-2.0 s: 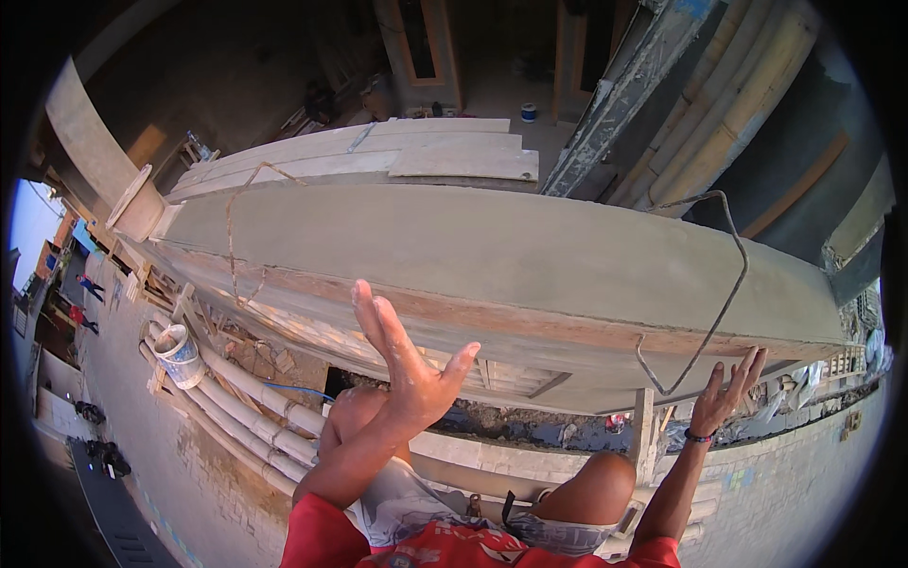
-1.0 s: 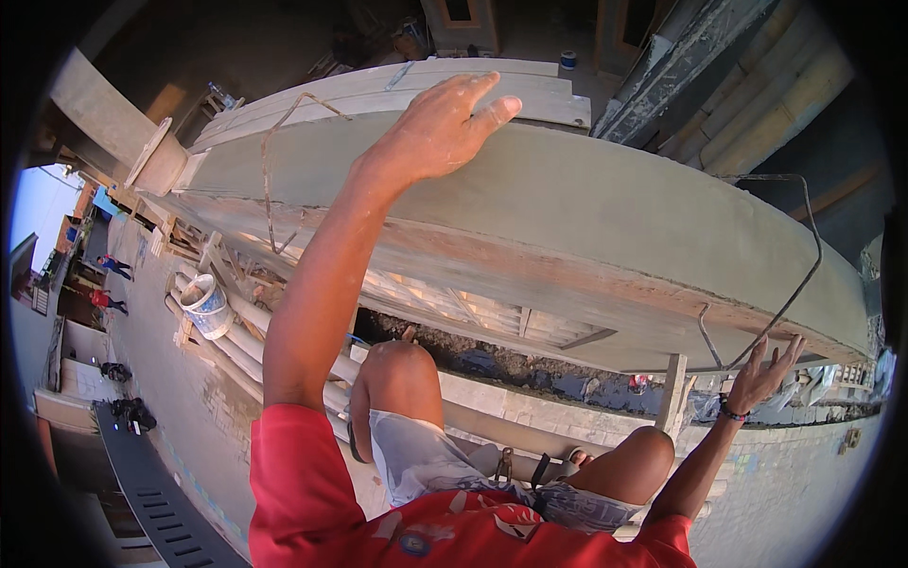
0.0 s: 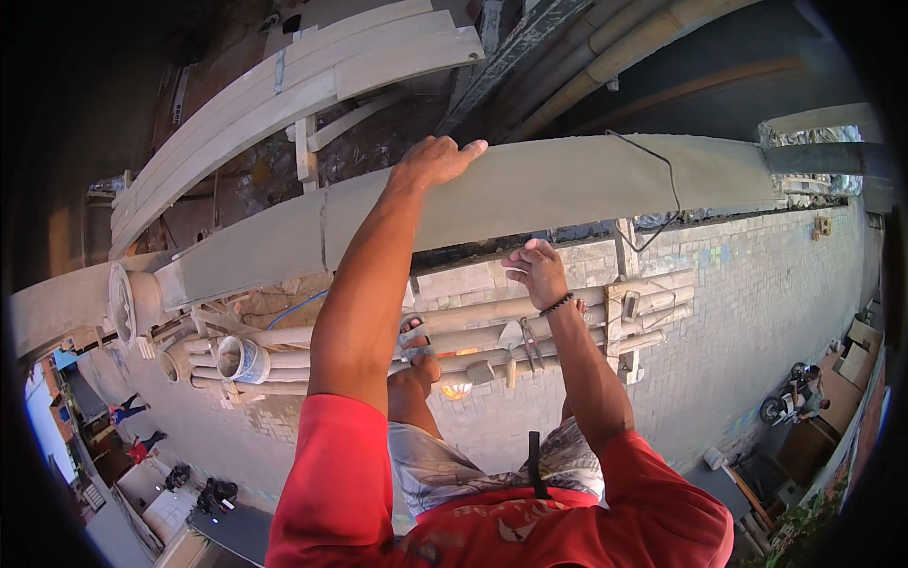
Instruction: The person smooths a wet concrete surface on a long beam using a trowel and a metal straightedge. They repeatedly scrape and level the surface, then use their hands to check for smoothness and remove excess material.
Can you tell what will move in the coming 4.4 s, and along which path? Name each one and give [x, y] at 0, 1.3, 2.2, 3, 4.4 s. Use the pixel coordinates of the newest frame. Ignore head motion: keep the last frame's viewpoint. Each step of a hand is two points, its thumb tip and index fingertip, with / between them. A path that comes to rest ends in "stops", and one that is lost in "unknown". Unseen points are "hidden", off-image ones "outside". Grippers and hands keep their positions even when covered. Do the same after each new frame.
left hand: [481, 145]/[456, 163] [498, 150]/[468, 165] [475, 144]/[444, 166] [479, 143]/[448, 161] [402, 267]/[446, 240]
right hand: [525, 252]/[529, 248] [525, 246]/[532, 236] [508, 245]/[507, 234] [512, 240]/[509, 230] [470, 153]/[486, 152]

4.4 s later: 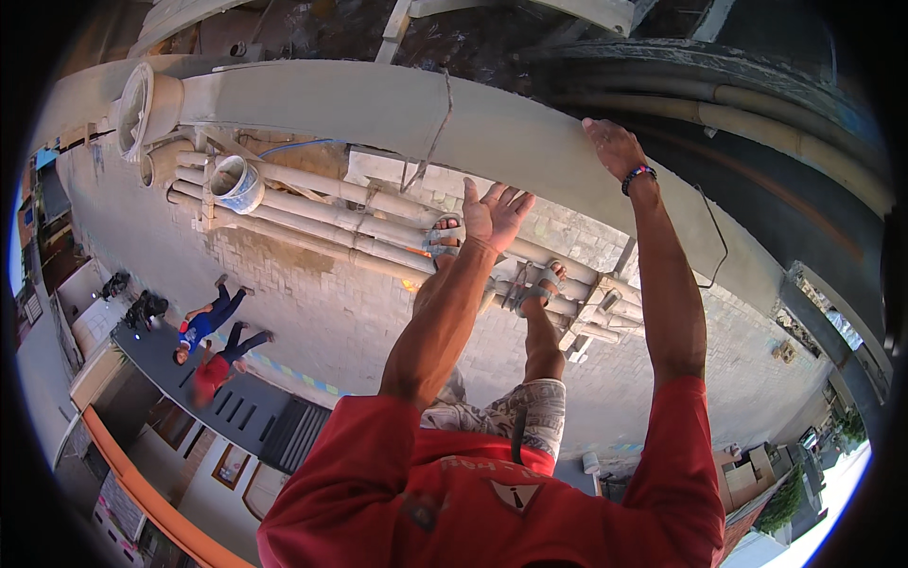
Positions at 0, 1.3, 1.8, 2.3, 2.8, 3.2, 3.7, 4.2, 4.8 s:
dark bent rebar clamp: [722, 241] [722, 241] [722, 241] [722, 241] [722, 241] [722, 241] [722, 241] [722, 241] [715, 268]
left hand: [465, 177]/[513, 173] [483, 173]/[526, 178] [531, 210]/[524, 193] [565, 155]/[574, 101] [503, 198]/[572, 148] unknown
right hand: [585, 122]/[593, 125] [594, 123]/[608, 128] [598, 224]/[587, 234] [536, 204]/[540, 210] [532, 199]/[543, 202] [530, 198]/[540, 201] [533, 199]/[540, 201] [560, 237]/[563, 236] [660, 277]/[653, 266]

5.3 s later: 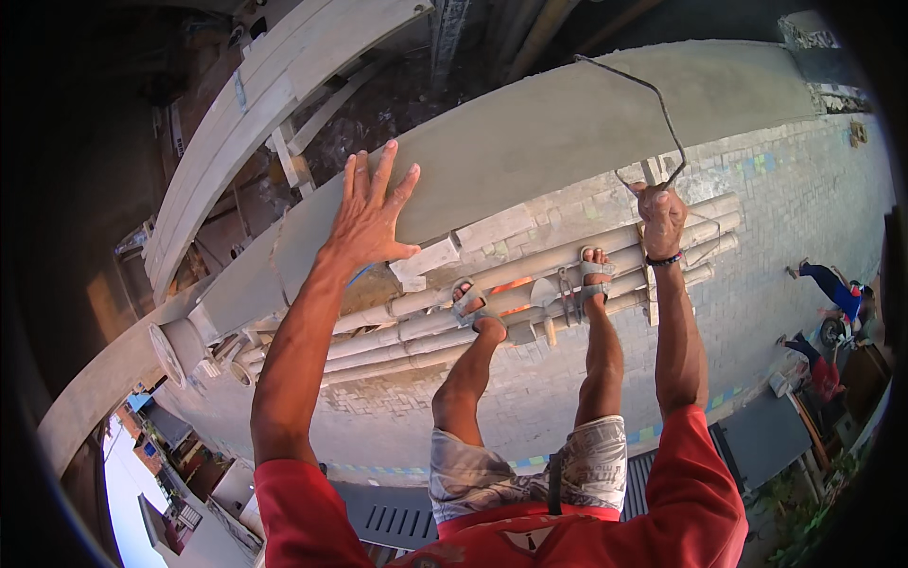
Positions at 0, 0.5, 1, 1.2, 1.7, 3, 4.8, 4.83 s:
dark bent rebar clamp: [668, 121] [668, 123] [661, 122] [663, 121] [670, 111] [637, 26] [710, 249] [711, 249]
right hand: [666, 193]/[652, 212] [665, 196]/[646, 212] [662, 195]/[637, 205] [661, 193]/[638, 206] [669, 183]/[647, 208] [672, 101]/[674, 153] [683, 274]/[687, 284] [684, 274]/[688, 284]

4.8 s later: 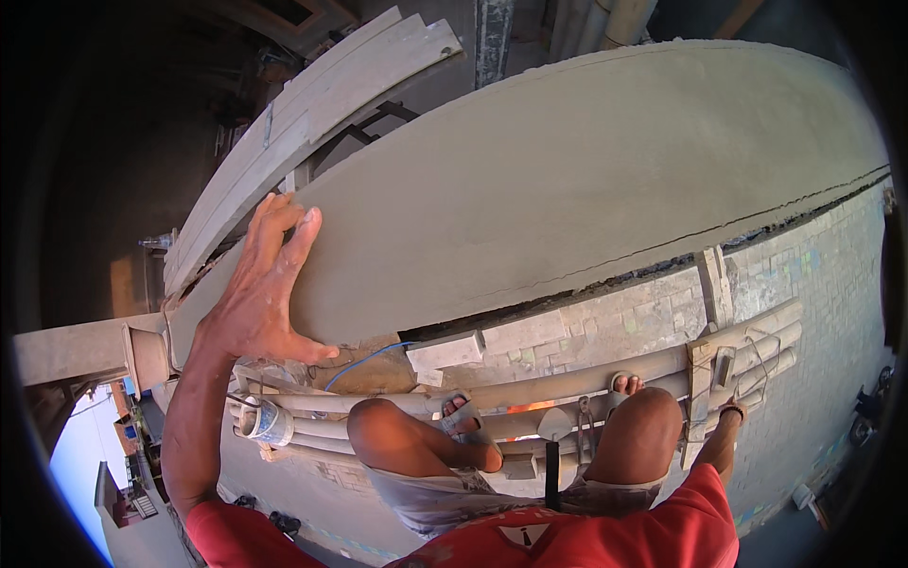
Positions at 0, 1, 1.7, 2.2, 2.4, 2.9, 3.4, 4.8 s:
dark bent rebar clamp: [762, 366] [728, 406] [728, 406] [728, 406] [728, 406] [728, 406] [728, 406] hidden
left hand: [324, 348]/[319, 207] [339, 327]/[340, 183] [345, 328]/[350, 181] [353, 313]/[309, 138] [319, 227]/[307, 104] [329, 142]/[342, 153] [388, 141]/[380, 121] [391, 127]/[394, 122]
right hand: [727, 398]/[730, 409] [615, 359]/[629, 346] [459, 337]/[479, 336] [459, 330]/[483, 332] [456, 325]/[483, 331] [450, 325]/[479, 330] [458, 302]/[485, 315] [483, 270]/[519, 305]

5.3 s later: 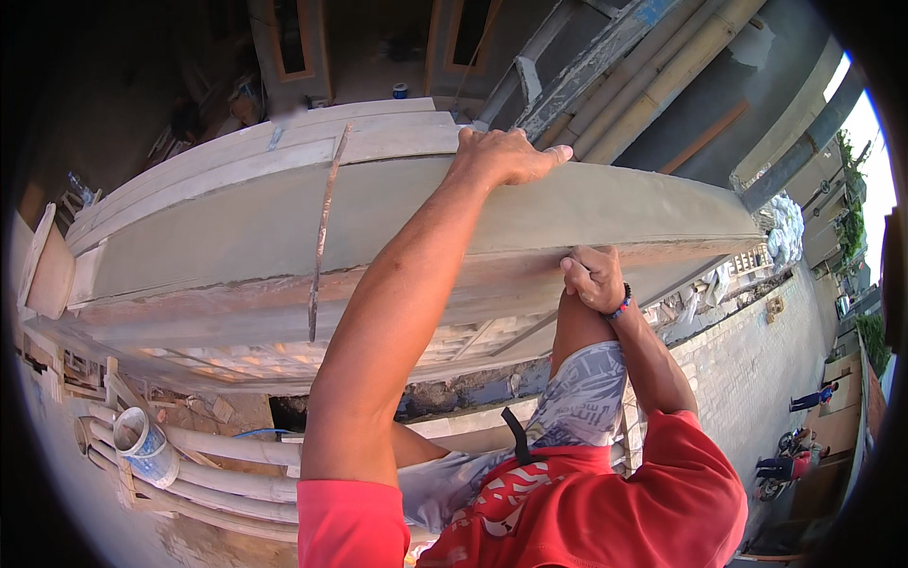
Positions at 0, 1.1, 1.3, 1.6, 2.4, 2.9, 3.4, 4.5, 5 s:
left hand: [572, 159]/[516, 146] [557, 143]/[515, 145] [559, 144]/[515, 140] [587, 326]/[541, 279] [546, 271]/[454, 266] [551, 264]/[462, 259] [556, 258]/[463, 255] [564, 255]/[471, 250] [549, 258]/[450, 260]
right hand: [567, 260]/[577, 280] [563, 258]/[582, 275] [560, 257]/[579, 275] [562, 254]/[580, 272] [585, 152]/[576, 144] [493, 137]/[523, 163] [495, 140]/[515, 145] [500, 135]/[518, 144] [488, 153]/[520, 169]

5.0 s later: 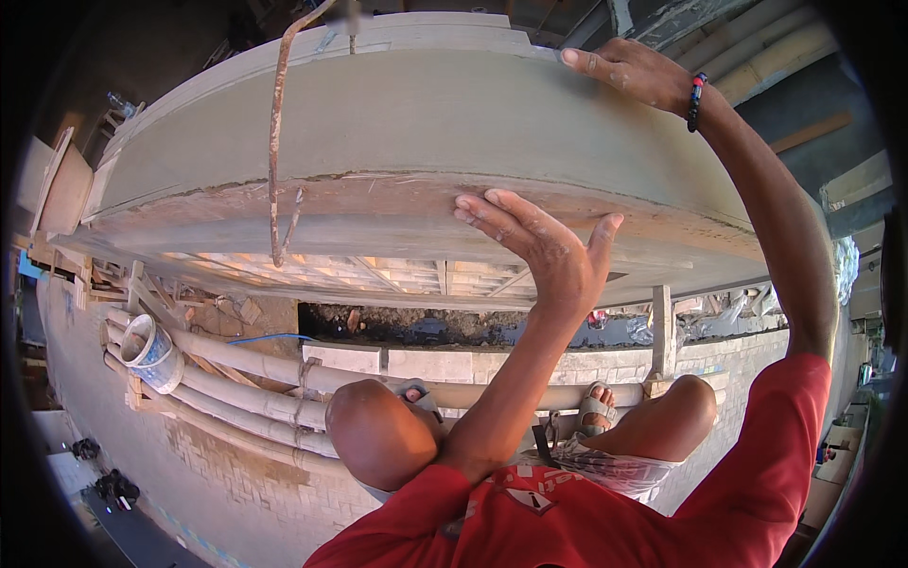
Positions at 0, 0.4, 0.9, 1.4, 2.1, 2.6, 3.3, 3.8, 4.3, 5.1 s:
rusty bent rebar clamp: [275, 125] [275, 125] [275, 125] [275, 125] [275, 125] [275, 125] [275, 125] [376, 166] [355, 150] [337, 144]
left hand: [620, 219]/[490, 193] [605, 231]/[481, 210] [589, 260]/[484, 226] [602, 244]/[501, 207] [609, 253]/[511, 198] [608, 263]/[506, 216] [395, 240]/[287, 236] [352, 282]/[329, 262] [326, 262]/[333, 292] [313, 258]/[331, 301]
right hand: [564, 65]/[603, 100] [558, 83]/[606, 117] [582, 151]/[557, 88] [612, 233]/[549, 106] [602, 245]/[541, 128] unknown

